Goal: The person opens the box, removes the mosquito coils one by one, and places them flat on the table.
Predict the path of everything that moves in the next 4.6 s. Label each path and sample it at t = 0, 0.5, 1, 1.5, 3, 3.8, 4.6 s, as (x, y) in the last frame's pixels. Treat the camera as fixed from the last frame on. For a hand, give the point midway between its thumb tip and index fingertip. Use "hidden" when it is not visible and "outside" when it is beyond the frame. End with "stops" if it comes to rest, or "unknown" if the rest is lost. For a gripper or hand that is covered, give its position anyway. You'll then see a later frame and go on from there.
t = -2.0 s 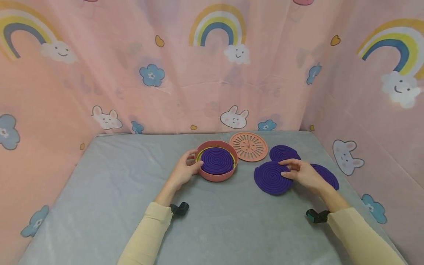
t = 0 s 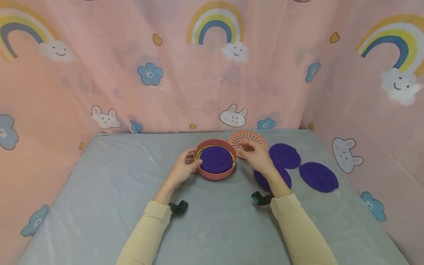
left hand: (206, 155) (205, 154) (205, 155) (207, 148) (224, 152) stops
right hand: (244, 146) (237, 152) stops

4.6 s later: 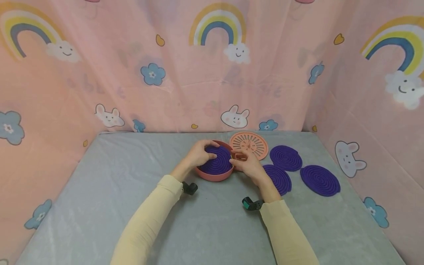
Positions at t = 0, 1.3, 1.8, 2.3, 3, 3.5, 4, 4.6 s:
purple mosquito coil: (215, 159) (186, 150) (153, 150) (127, 158) (125, 162) stops
left hand: (223, 151) (193, 138) (159, 139) (130, 147) (129, 154) (128, 151) (143, 145) (170, 141)

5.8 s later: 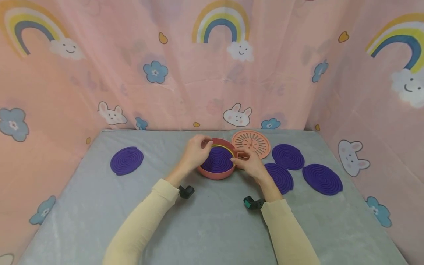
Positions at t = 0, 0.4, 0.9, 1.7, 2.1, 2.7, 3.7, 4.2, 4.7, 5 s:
purple mosquito coil: (217, 160) (217, 160) (217, 160) (217, 159) (217, 159) (217, 155) (185, 141) (168, 146) (167, 155) (168, 156)
left hand: (219, 141) (225, 144) (226, 148) (226, 149) (225, 149) (224, 143) (191, 129) (173, 135) (171, 145) (171, 147)

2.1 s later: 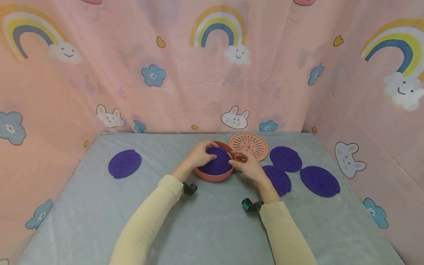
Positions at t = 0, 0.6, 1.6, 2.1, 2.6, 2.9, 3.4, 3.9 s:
purple mosquito coil: (215, 161) (214, 158) (183, 144) (166, 149) (165, 158) stops
left hand: (223, 152) (222, 146) (188, 132) (171, 138) (169, 148) (169, 149) (171, 147) (183, 143)

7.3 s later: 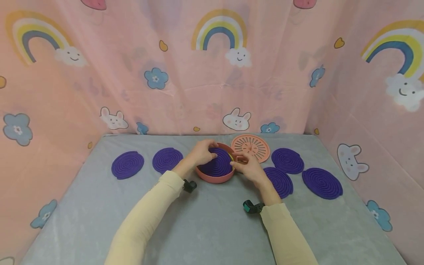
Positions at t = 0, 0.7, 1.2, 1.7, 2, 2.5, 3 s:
purple mosquito coil: (215, 162) (215, 159) (207, 156) (177, 161) (159, 166) (144, 178) (141, 185)
left hand: (224, 151) (222, 146) (211, 142) (182, 147) (162, 153) (146, 164) (141, 174)

